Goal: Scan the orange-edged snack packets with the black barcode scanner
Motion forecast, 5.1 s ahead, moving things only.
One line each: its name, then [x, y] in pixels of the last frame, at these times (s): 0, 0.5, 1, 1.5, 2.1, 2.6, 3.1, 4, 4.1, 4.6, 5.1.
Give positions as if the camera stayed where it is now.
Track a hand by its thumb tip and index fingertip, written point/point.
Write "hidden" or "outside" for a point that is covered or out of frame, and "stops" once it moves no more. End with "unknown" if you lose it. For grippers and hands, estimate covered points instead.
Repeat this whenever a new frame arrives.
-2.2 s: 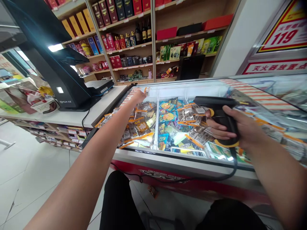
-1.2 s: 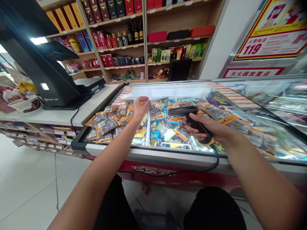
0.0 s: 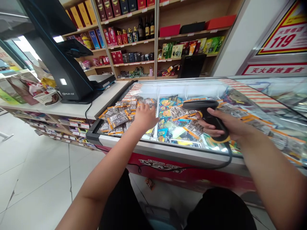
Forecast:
left hand: [163, 119]/[157, 110] [162, 126]/[169, 117] [158, 96]/[166, 96] [161, 92]/[167, 91] [157, 94]/[163, 90] [157, 95]/[162, 89] [174, 111]/[166, 103] [161, 105]/[157, 101] [162, 103]/[159, 102] [163, 104]/[159, 102] [177, 133]/[169, 116]
right hand: [203, 109]/[209, 125] [201, 109]/[208, 124] [203, 112]/[206, 125] [201, 111]/[202, 122] [204, 112]/[202, 124] [208, 111]/[204, 125] [203, 109]/[208, 125] [200, 114]/[206, 127] [201, 114]/[203, 126] [201, 113]/[203, 125] [201, 112]/[207, 127]

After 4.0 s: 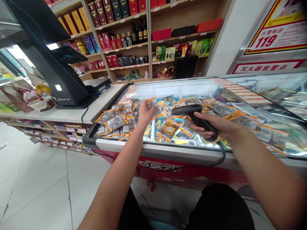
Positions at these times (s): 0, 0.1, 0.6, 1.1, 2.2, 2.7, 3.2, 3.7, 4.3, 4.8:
orange-edged snack packet: hidden hidden hidden hidden [149, 106] [157, 105] [157, 103] [155, 112] hidden hidden
left hand: [155, 106]/[152, 102] [156, 104]/[153, 103] [157, 105]/[153, 103] [172, 132]/[164, 116] [149, 108]/[149, 106] [157, 106]/[155, 101] [158, 101]/[154, 99] [157, 112]/[151, 103] [178, 129]/[166, 111] [172, 126]/[161, 108]
right hand: [191, 113]/[198, 125] [192, 112]/[195, 124] [192, 112]/[195, 124] [192, 111]/[199, 125] [194, 110]/[203, 126] [193, 112]/[200, 125] [194, 109]/[196, 121] [195, 109]/[199, 122] [195, 110]/[192, 119] [195, 110]/[194, 120]

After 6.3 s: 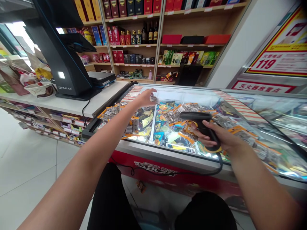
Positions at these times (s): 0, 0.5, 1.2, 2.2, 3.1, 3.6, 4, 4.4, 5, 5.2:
black barcode scanner: [204, 125] [205, 126] [209, 123] [210, 122] [208, 122] stops
small clear snack packet: [153, 99] [158, 103] [167, 107] [168, 108] hidden hidden hidden hidden hidden hidden
orange-edged snack packet: hidden hidden hidden hidden hidden hidden [153, 109] [163, 103] [168, 105] [170, 108]
left hand: [153, 104]/[156, 93] [160, 107]/[156, 96] [166, 114]/[163, 115] [167, 115]/[163, 115] [150, 111]/[146, 106] [155, 114]/[154, 109] [152, 112]/[152, 106] [159, 106]/[159, 101] [165, 109]/[164, 105] [167, 111]/[167, 107]
right hand: [200, 121]/[196, 131] [201, 121]/[200, 132] [206, 118]/[199, 127] [210, 118]/[201, 126] [206, 116]/[201, 126] [206, 117]/[198, 126] [205, 117]/[201, 128] [206, 118]/[198, 126] [206, 117]/[202, 128] [205, 118]/[198, 126]

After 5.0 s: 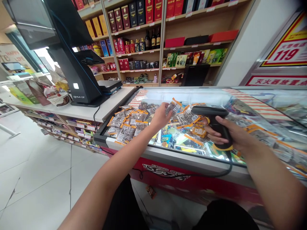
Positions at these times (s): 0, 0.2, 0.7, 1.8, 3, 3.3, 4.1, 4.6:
black barcode scanner: [216, 123] [216, 123] [213, 124] [211, 125] [211, 126] [211, 126] [214, 124] [218, 122]
orange-edged snack packet: [174, 107] [176, 109] [176, 109] [174, 115] hidden hidden hidden hidden
orange-edged snack packet: hidden hidden [124, 130] [124, 130] [125, 128] [125, 126] [170, 101] [173, 109]
left hand: [171, 111]/[170, 107] [173, 113]/[172, 109] [173, 115]/[173, 108] [172, 118]/[169, 105] [127, 134]/[122, 125] [129, 131]/[120, 120] [170, 105]/[167, 105] [173, 115]/[171, 112]
right hand: [213, 117]/[210, 128] [212, 118]/[206, 127] [209, 118]/[209, 131] [208, 119]/[204, 129] [207, 120]/[206, 130] [207, 120]/[204, 130] [208, 120]/[210, 129] [216, 116]/[210, 124]

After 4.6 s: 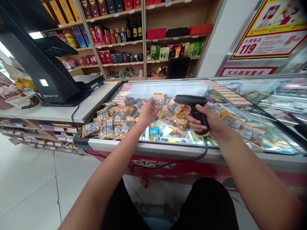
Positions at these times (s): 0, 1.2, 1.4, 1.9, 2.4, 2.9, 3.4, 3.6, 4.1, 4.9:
black barcode scanner: [197, 111] [196, 111] [195, 112] [194, 113] [195, 111] [195, 112] [195, 112] [194, 112] [192, 114] [181, 98]
orange-edged snack packet: hidden hidden hidden [147, 114] [161, 103] [160, 103] hidden hidden hidden hidden
left hand: [158, 108]/[156, 105] [157, 109]/[155, 102] [143, 116]/[139, 113] [145, 118]/[143, 113] [159, 108]/[158, 100] [160, 109]/[158, 101] [160, 113]/[156, 98] [156, 119]/[155, 107] [123, 121]/[127, 115] [140, 103]/[141, 102]
right hand: [195, 106]/[190, 114] [191, 105]/[191, 115] [191, 106]/[192, 115] [191, 107]/[189, 117] [194, 108]/[187, 114] [196, 109]/[188, 115] [193, 109]/[187, 114] [192, 109]/[187, 115] [190, 112]/[185, 117] [177, 95]/[177, 97]

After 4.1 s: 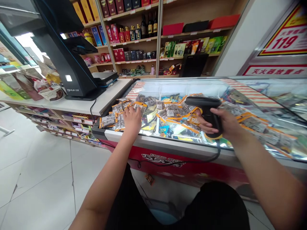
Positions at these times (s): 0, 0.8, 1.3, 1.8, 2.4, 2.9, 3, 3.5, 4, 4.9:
black barcode scanner: [209, 112] [198, 96] [194, 103] [193, 104] [196, 101] [196, 101] [196, 100] [201, 98] [201, 98] [188, 108]
orange-edged snack packet: hidden [157, 91] [166, 96] [167, 97] [173, 114] [173, 114] [173, 114] [180, 110] hidden hidden
orange-edged snack packet: hidden hidden hidden hidden [154, 98] [156, 105] hidden hidden hidden hidden
left hand: [135, 117]/[139, 111] [153, 100]/[154, 98] [169, 105]/[168, 105] [170, 105]/[169, 104] [159, 102]/[155, 97] [159, 110]/[155, 101] [163, 121]/[157, 106] [185, 114]/[177, 103] [197, 110]/[190, 97] [154, 102]/[153, 100]
right hand: [208, 111]/[201, 115] [194, 93]/[193, 95] [188, 97]/[190, 104] [187, 100]/[187, 108] [192, 96]/[190, 103] [191, 96]/[190, 101] [192, 95]/[189, 101] [196, 90]/[194, 98] [198, 89]/[194, 97] [182, 103]/[184, 109]

